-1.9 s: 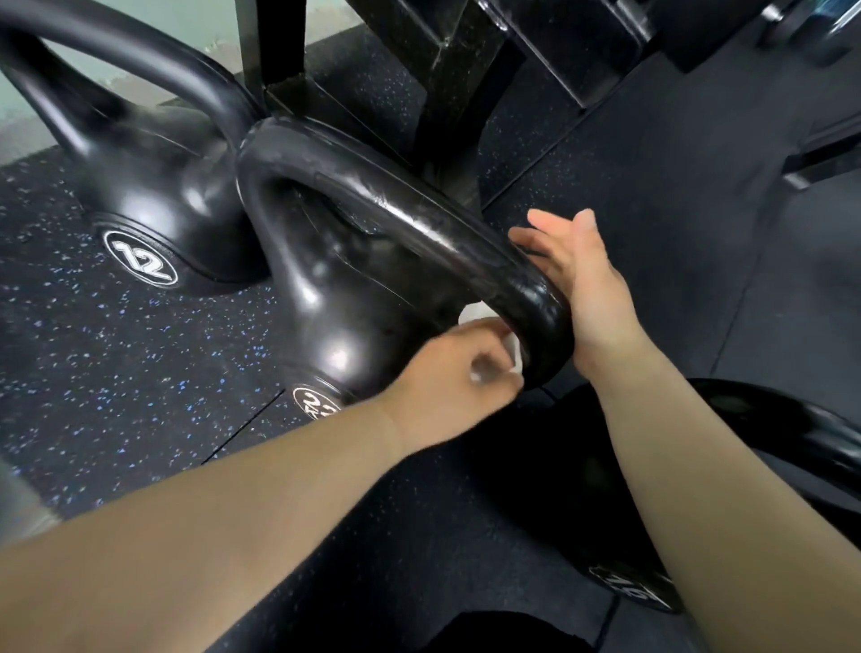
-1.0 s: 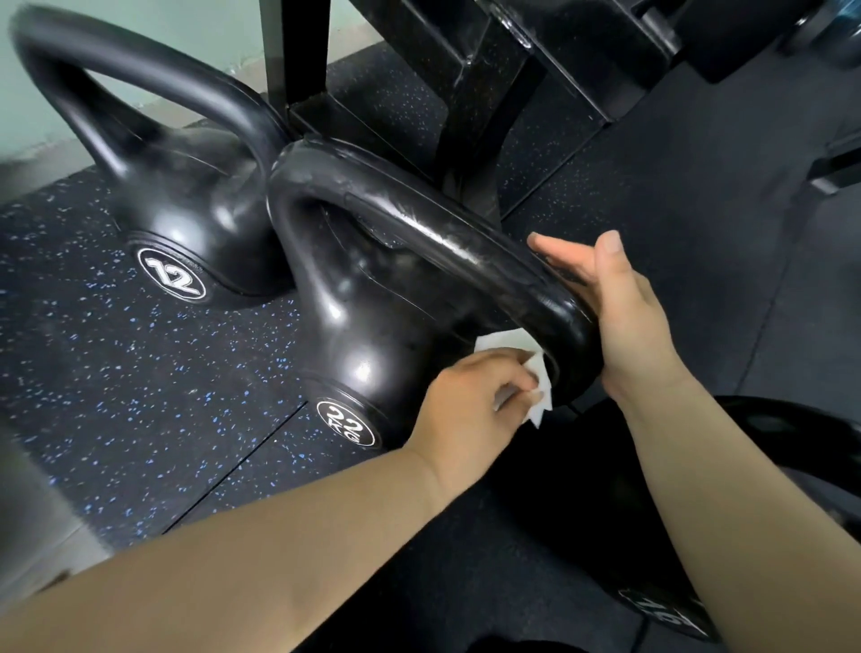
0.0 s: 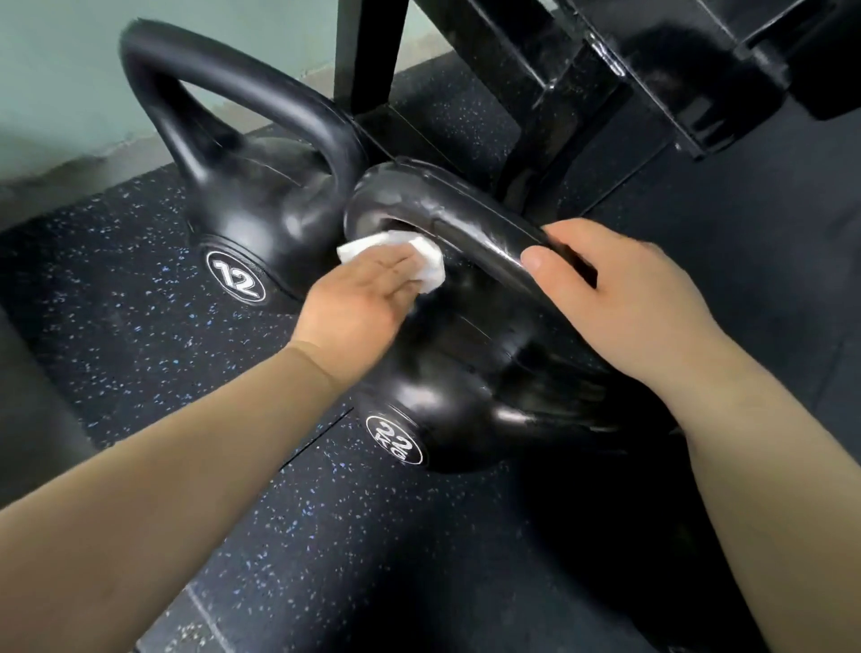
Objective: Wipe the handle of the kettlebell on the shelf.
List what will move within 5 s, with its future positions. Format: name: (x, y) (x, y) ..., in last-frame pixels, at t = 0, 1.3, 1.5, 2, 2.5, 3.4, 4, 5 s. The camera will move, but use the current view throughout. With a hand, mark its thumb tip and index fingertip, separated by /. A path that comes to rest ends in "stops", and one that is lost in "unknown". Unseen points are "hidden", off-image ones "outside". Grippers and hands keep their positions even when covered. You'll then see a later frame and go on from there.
white wet wipe: (400, 256) (142, 63) (316, 35) (244, 64) (162, 41) (267, 28) (231, 42) outside
left hand: (408, 286)/(410, 295) (48, 24)/outside (49, 90)/(88, 80) (139, 46)/(117, 5) (111, 35)/(128, 16) (127, 12)/(129, 14) (160, 50)/(135, 23) (152, 6)/outside
right hand: (520, 244)/(520, 240) (186, 31)/(198, 47) outside (254, 103)/(266, 106) (156, 26)/(134, 13) (271, 27)/(232, 10) (216, 43)/(201, 41) outside

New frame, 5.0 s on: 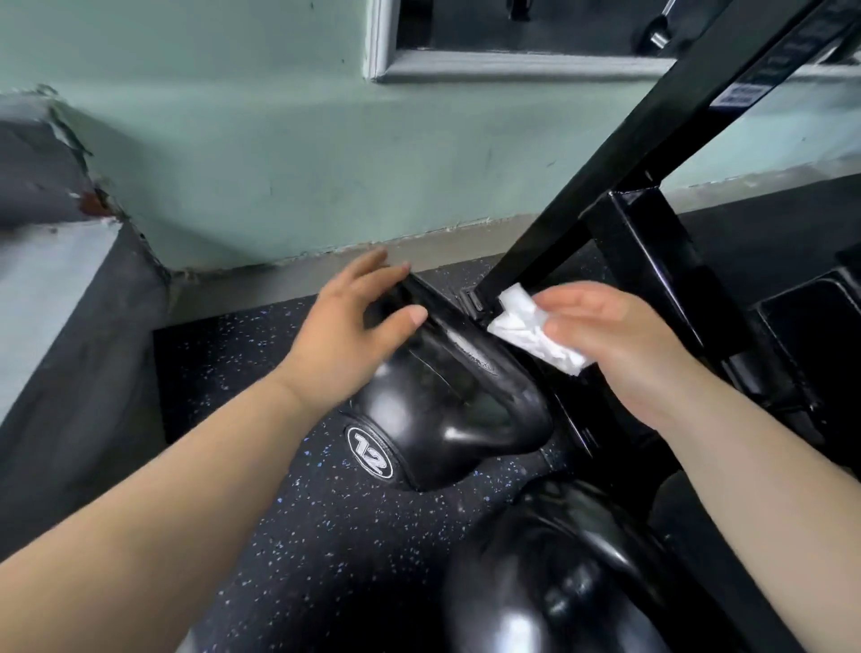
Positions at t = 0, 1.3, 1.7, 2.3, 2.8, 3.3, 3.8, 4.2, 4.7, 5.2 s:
white wet wipe: (537, 331) (420, 311) (471, 358) (438, 339) (487, 413) (419, 294) (353, 307) (386, 273) (351, 293) (381, 258)
left hand: (430, 306)/(411, 253) (422, 290)/(426, 313) (453, 349)/(453, 357) (430, 324)/(429, 338) (477, 395)/(457, 384) (430, 286)/(435, 280) (363, 294)/(377, 294) (390, 293)/(396, 266) (362, 272)/(373, 276) (378, 271)/(383, 250)
right hand: (527, 323)/(528, 305) (483, 326)/(466, 362) (503, 319)/(473, 356) (498, 320)/(491, 335) (490, 322)/(474, 329) (436, 334)/(460, 339) (433, 329)/(462, 320) (432, 330)/(460, 323) (431, 331)/(460, 323) (430, 331)/(463, 333)

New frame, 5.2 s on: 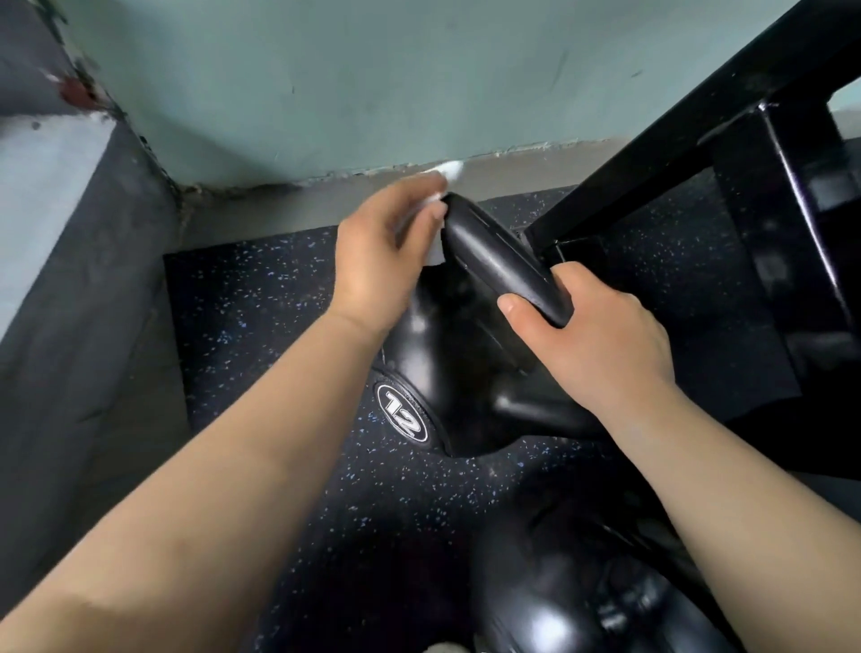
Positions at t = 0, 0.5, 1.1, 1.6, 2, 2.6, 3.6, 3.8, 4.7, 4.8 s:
white wet wipe: (439, 184) (407, 275) (470, 302) (559, 409) (549, 394) (580, 436) (637, 405) (630, 423) (556, 395) (560, 405)
left hand: (434, 202)/(442, 173) (409, 277)/(407, 259) (468, 316)/(476, 312) (554, 409)/(569, 409) (554, 400)/(569, 394) (584, 428)/(585, 451) (593, 339)/(572, 280) (590, 339)/(569, 280) (588, 342)/(562, 281) (587, 343)/(561, 282)
right hand: (499, 290)/(537, 293) (500, 291)/(536, 301) (499, 291)/(535, 295) (592, 358)/(572, 363) (616, 380)/(587, 365) (627, 444)/(636, 464) (614, 401)/(656, 377) (598, 430)/(655, 413) (595, 383)/(606, 414) (596, 386)/(622, 418)

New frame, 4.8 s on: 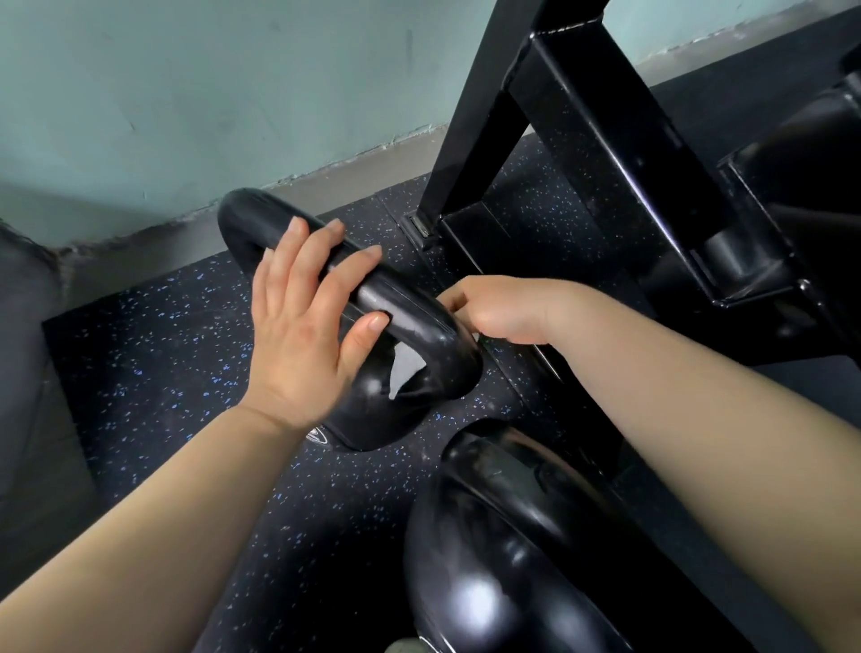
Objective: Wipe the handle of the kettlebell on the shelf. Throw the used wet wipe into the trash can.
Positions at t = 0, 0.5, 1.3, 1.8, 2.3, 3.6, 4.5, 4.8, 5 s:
white wet wipe: (406, 366) (473, 340) (305, 357) (397, 369) (309, 203) (181, 269) hidden hidden hidden
left hand: (383, 296)/(366, 244) (382, 296)/(369, 242) (319, 358)/(286, 317) (381, 397)/(409, 374) (283, 206)/(304, 172) (112, 242)/(157, 204) unknown
right hand: (452, 340)/(451, 363) (464, 350)/(471, 359) (421, 321)/(403, 273) (424, 323)/(413, 264) (426, 325)/(408, 273) (415, 216)/(435, 209) unknown

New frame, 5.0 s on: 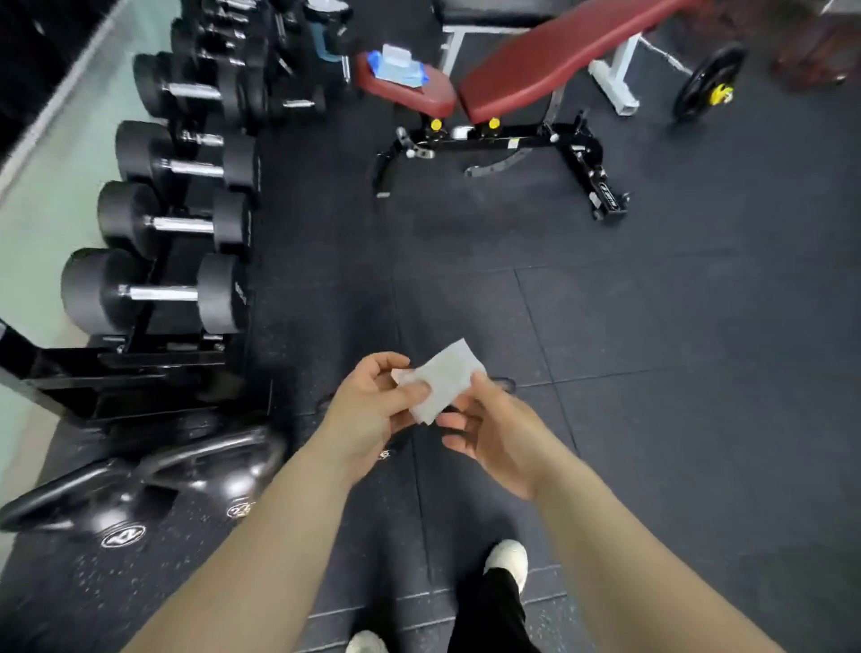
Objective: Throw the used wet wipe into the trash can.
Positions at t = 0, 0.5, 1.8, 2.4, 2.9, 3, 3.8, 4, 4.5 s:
white wet wipe: (440, 378) (659, 330) (549, 40) (373, 3) outside outside outside outside outside
left hand: (425, 385)/(414, 366) (651, 332)/(648, 327) (556, 41)/(552, 38) (370, 9)/(368, 5) outside outside outside outside outside
right hand: (462, 374)/(433, 384) (649, 325)/(651, 325) (550, 43)/(548, 36) (376, 5)/outside outside outside outside outside outside

